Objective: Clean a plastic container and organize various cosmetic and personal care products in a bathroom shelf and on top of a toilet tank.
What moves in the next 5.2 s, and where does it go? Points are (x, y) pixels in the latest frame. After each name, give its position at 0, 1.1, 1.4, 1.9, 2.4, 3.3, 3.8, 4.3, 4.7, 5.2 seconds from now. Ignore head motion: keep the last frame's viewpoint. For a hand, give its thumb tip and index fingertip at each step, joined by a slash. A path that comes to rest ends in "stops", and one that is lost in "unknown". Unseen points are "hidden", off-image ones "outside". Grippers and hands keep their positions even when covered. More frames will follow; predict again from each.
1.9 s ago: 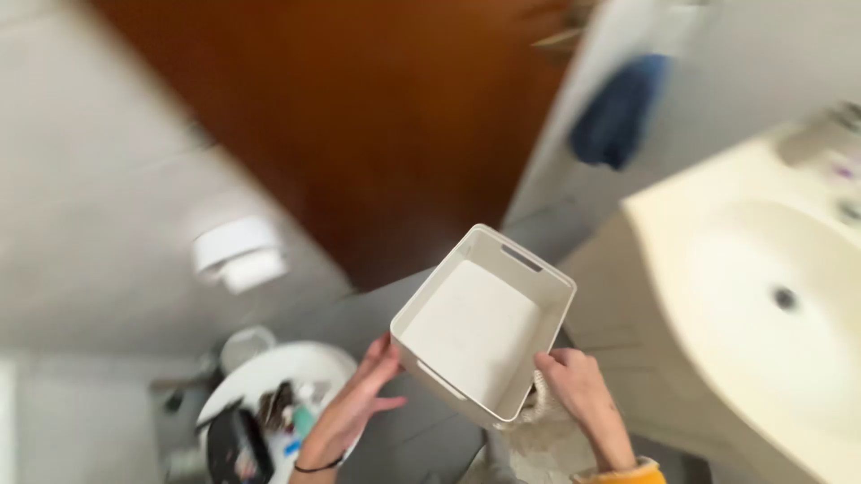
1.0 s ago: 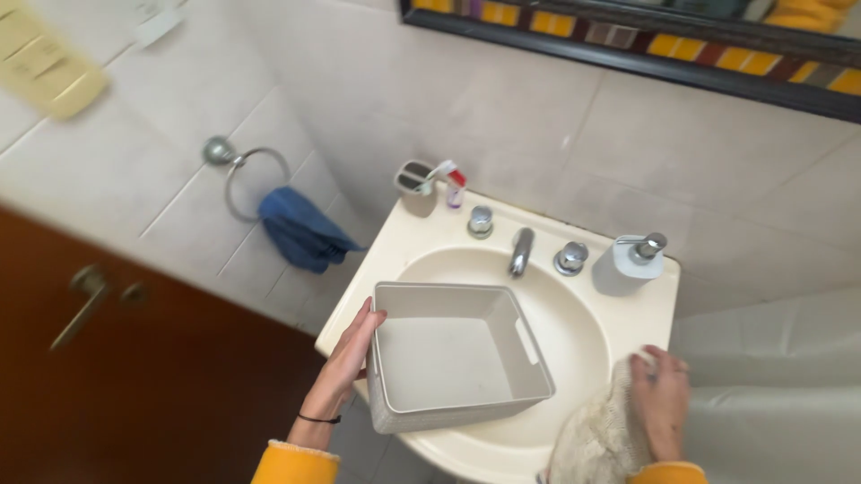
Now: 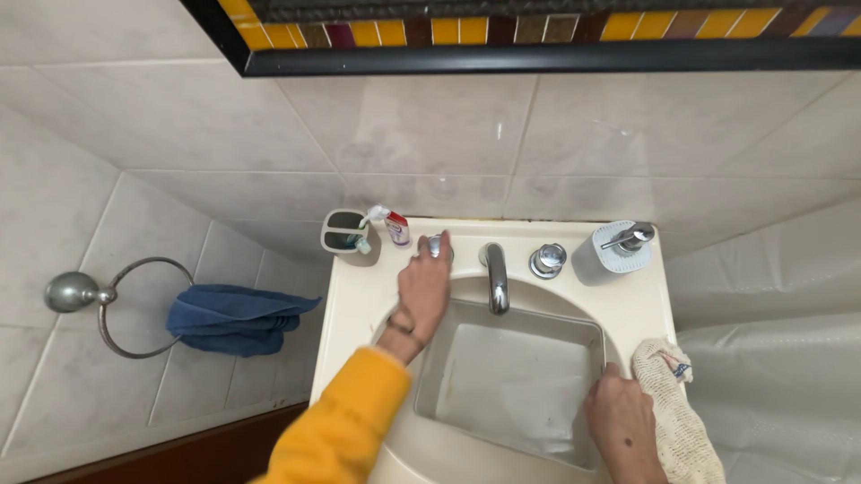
beige plastic container: (511, 383) (511, 363) (498, 364) (437, 353) (513, 343) (505, 359) (448, 352) (407, 341) (398, 329) (453, 416)
cream knitted cloth: (677, 410) (677, 410) (677, 410) (675, 431) (615, 455) (591, 466) (584, 457) (579, 457) (597, 444) (422, 398)
chrome tap knob: (433, 247) (433, 267) stops
left hand: (446, 265)/(443, 231) (458, 292)/(421, 319) (428, 331)/(423, 314) (411, 343)/(352, 298) (430, 321)/(445, 309) (422, 336)/(423, 307) (441, 360)/(382, 298) (420, 434)/(358, 328) (410, 430)/(363, 336) (339, 425)/(326, 342)
right hand: (599, 385)/(606, 386) (600, 372)/(606, 374) (582, 369)/(587, 370) (646, 411)/(682, 377) (601, 384)/(610, 377) (602, 411)/(612, 400) (590, 410)/(590, 410) (612, 390)/(607, 386) (625, 384)/(621, 364) (446, 449)/(449, 361)

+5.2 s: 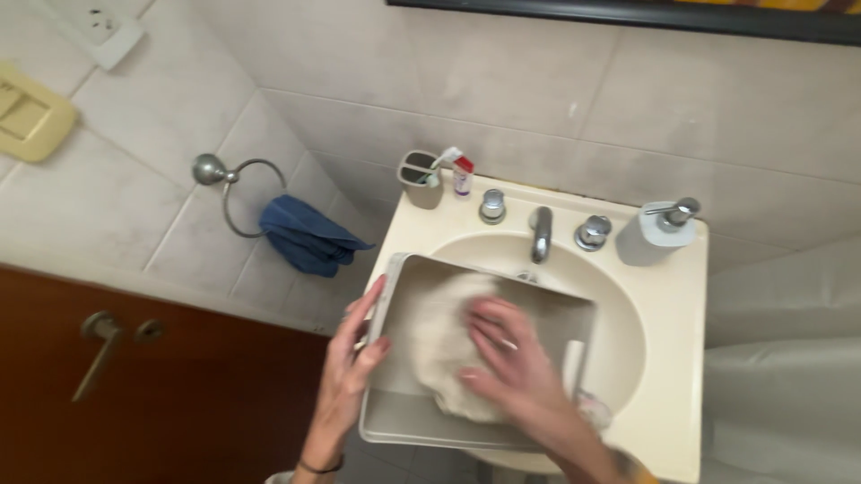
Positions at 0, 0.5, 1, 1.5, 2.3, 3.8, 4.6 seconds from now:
beige plastic container: (478, 355) (490, 353) (469, 346) (490, 347) (403, 348) (401, 340) (404, 351)
cream knitted cloth: (451, 343) (506, 345) (497, 351) (535, 301) (469, 314) (388, 354) (486, 346)
left hand: (385, 342)/(377, 281) (388, 350)/(383, 289) (387, 352)/(376, 291) (414, 413)/(373, 339) (336, 390)/(296, 328) (309, 356)/(291, 303) (307, 344)/(306, 313)
right hand: (469, 378)/(480, 308) (429, 347)/(403, 322) (452, 398)/(433, 384) (455, 288)/(465, 264) (472, 299)/(457, 261) (364, 405)/(338, 393) (482, 351)/(473, 338)

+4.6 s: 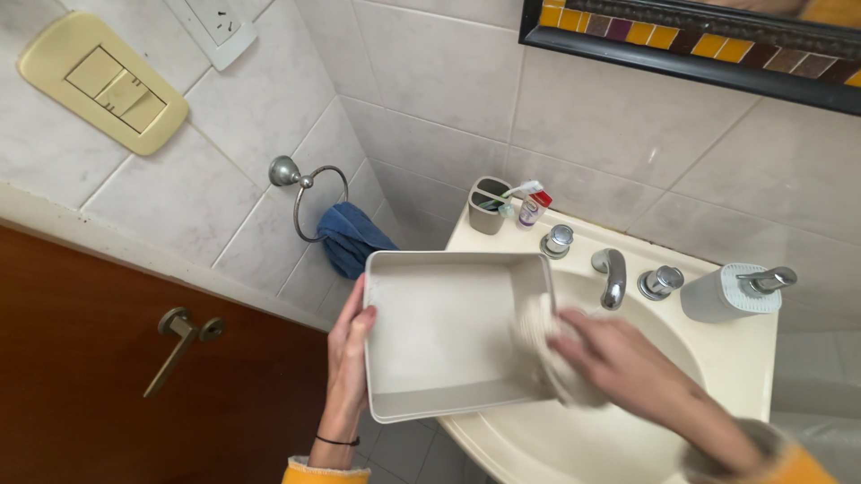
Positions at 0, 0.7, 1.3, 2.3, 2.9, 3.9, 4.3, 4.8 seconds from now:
beige plastic container: (460, 335) (487, 344) (387, 300) (421, 328) (429, 327) outside hidden hidden
cream knitted cloth: (552, 347) (532, 332) (458, 439) (622, 302) (502, 299) outside outside outside
chrome tap knob: (557, 241) (557, 241) (557, 241) (577, 260) hidden hidden hidden hidden
left hand: (368, 310)/(365, 278) (418, 347)/(387, 279) (361, 347)/(302, 293) (289, 375)/(335, 366) (328, 393)/(368, 390) outside unknown
right hand: (547, 351)/(536, 336) (542, 341)/(528, 309) (473, 422)/(459, 412) (577, 257)/(605, 262) (500, 295)/(516, 249) outside unknown

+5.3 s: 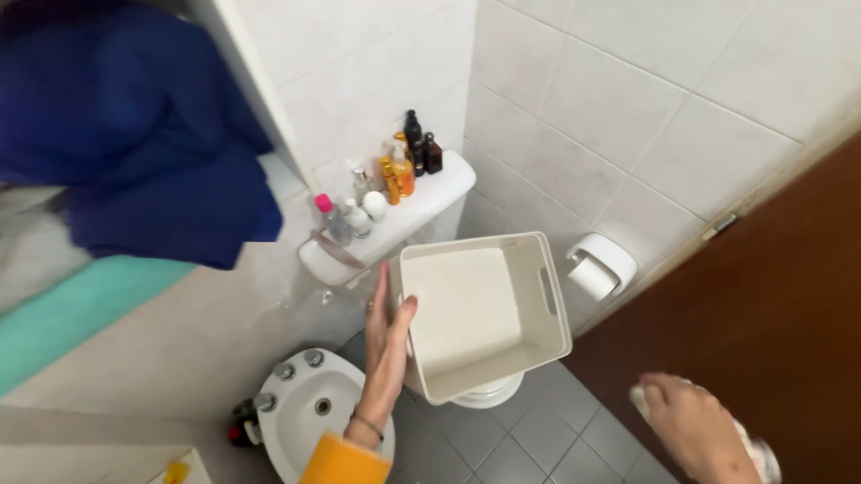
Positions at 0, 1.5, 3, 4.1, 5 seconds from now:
beige plastic container: (482, 316) (517, 309) (544, 288) (518, 335) (560, 308)
cream knitted cloth: (747, 450) (569, 364) (604, 363) (627, 407) (654, 384)
black cosmetic pouch: hidden (430, 359) (473, 245) (518, 293) (544, 317)
left hand: (412, 300)/(380, 259) (420, 346)/(405, 345) (455, 265)/(432, 240) (482, 274)/(465, 231) (518, 326)/(521, 307)
right hand: (650, 383)/(647, 378) (569, 323)/(574, 332) (599, 311)/(601, 327) (599, 344)/(599, 364) (644, 315)/(641, 338)

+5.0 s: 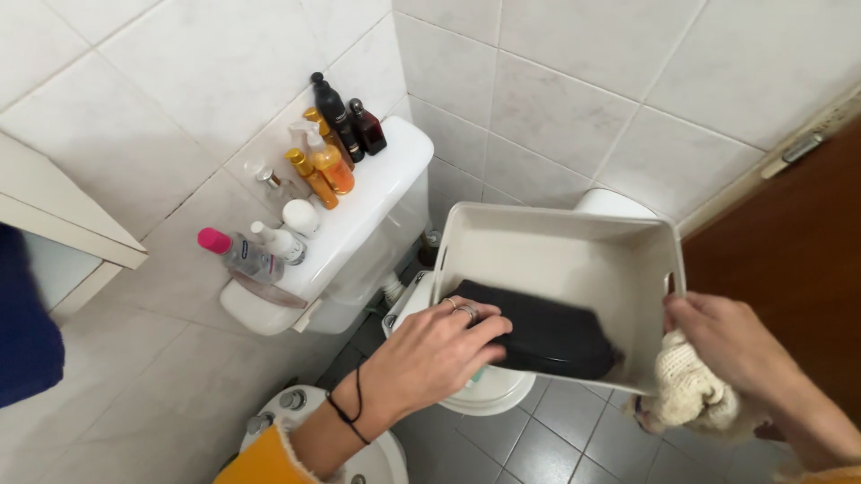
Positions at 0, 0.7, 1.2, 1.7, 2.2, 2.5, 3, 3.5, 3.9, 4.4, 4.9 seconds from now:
beige plastic container: (557, 296) (556, 315) (494, 293) hidden hidden hidden hidden hidden hidden hidden hidden
cream knitted cloth: (693, 390) (725, 412) (751, 344) (269, 226) hidden outside outside hidden hidden (538, 362) (582, 428)
black cosmetic pouch: (535, 333) (542, 358) (467, 339) outside hidden outside outside outside outside stops
left hand: (499, 362)/(501, 330) (491, 459)/(508, 324) outside/(259, 417) unknown
right hand: (671, 298)/(668, 325) (686, 305)/(688, 340) (682, 251)/(690, 284) unknown

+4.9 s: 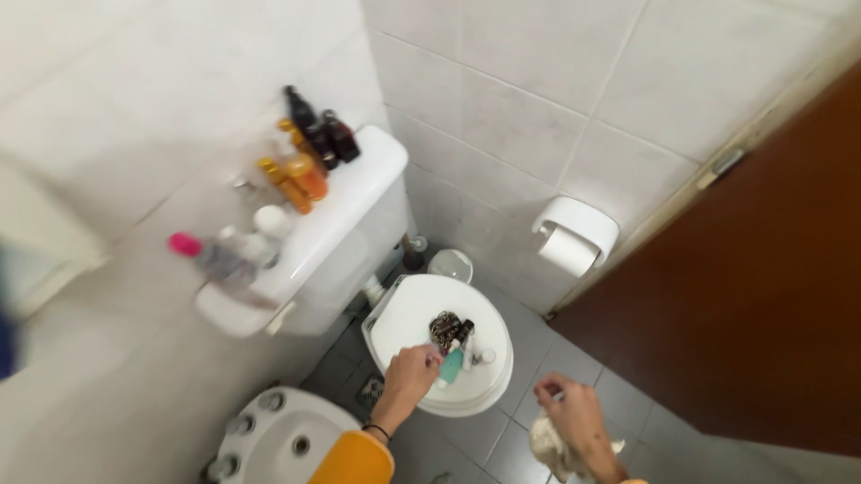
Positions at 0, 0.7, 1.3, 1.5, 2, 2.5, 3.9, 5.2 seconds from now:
cream knitted cloth: (562, 449) (542, 397) (539, 395) (541, 391) (514, 374) (428, 419) hidden hidden
teal oval facial brush: (452, 364) (453, 367) (452, 371) (453, 372) (470, 373) (352, 341) hidden hidden
white spray can with pink band: (482, 356) (482, 356) (488, 354) (492, 353) (482, 338) (298, 327) hidden hidden
left hand: (436, 362)/(440, 360) (449, 383)/(437, 378) (453, 386)/(433, 380) (454, 387)/(437, 378) (465, 388)/(475, 355) (360, 392)/(325, 354) unknown
right hand: (540, 390)/(538, 389) (498, 372)/(503, 341) (497, 367)/(498, 347) (498, 365)/(503, 347) (497, 337)/(495, 316) (404, 364)/(392, 306) unknown

